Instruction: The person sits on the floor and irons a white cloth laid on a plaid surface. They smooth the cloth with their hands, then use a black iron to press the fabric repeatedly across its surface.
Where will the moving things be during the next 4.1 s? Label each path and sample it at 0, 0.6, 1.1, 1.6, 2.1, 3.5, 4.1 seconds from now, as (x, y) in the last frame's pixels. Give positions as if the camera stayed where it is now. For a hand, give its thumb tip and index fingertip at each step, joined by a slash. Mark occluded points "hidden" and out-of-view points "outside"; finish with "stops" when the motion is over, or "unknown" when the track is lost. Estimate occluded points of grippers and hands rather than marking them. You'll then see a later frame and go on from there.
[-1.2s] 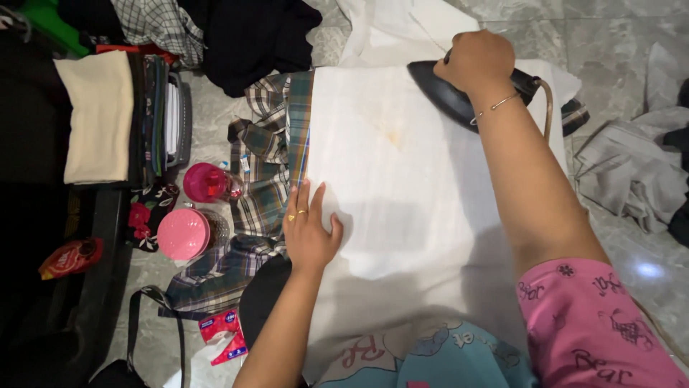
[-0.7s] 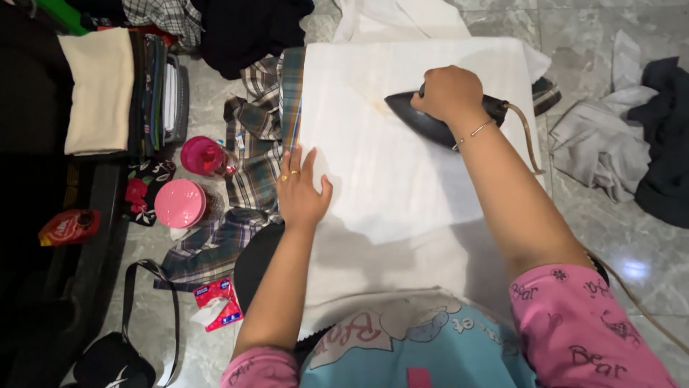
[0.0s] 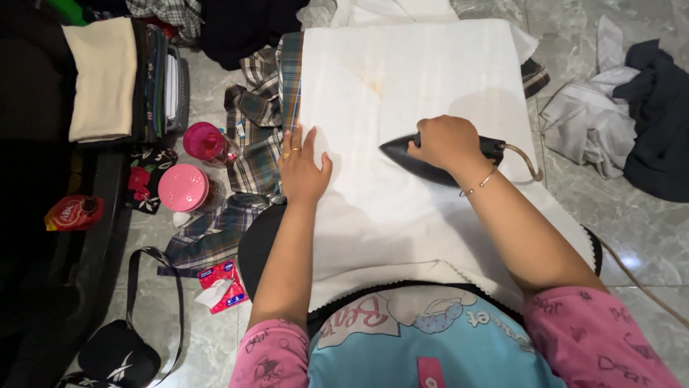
black clothes iron: (439, 157) (445, 172) (482, 165) (492, 163) (458, 169) (343, 160) (355, 143)
left hand: (325, 156)/(312, 130) (330, 157)/(325, 158) (388, 159)/(377, 164) (351, 198)/(340, 201) (267, 211)/(259, 232) (279, 153)/(272, 148) (308, 164)/(287, 142)
right hand: (413, 146)/(426, 135) (421, 159)/(432, 150) (458, 143)/(477, 140) (470, 136)/(490, 135) (428, 157)/(446, 153) (315, 149)/(327, 141) (327, 131)/(343, 123)

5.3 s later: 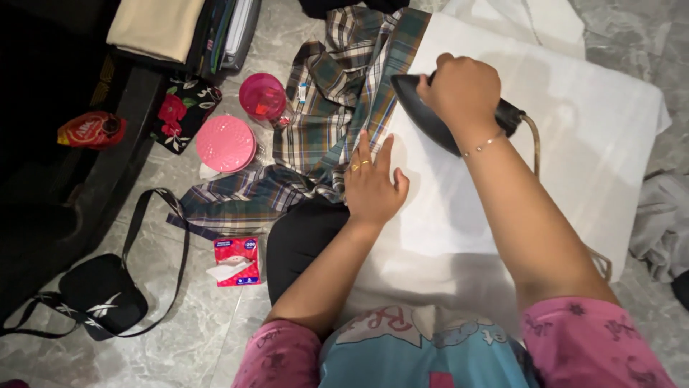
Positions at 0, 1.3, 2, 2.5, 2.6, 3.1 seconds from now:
black clothes iron: (450, 111) (481, 46) (469, 131) (486, 172) (487, 155) (514, 75)
left hand: (394, 170)/(389, 137) (396, 168)/(391, 135) (395, 175)/(389, 141) (426, 187)/(426, 151) (438, 189)/(429, 147) (449, 192)/(424, 141)
right hand: (427, 77)/(448, 82) (468, 1)/(484, 7) (451, 107)/(467, 109) (460, 139)/(479, 138) (463, 121)/(482, 124) (502, 32)/(517, 39)

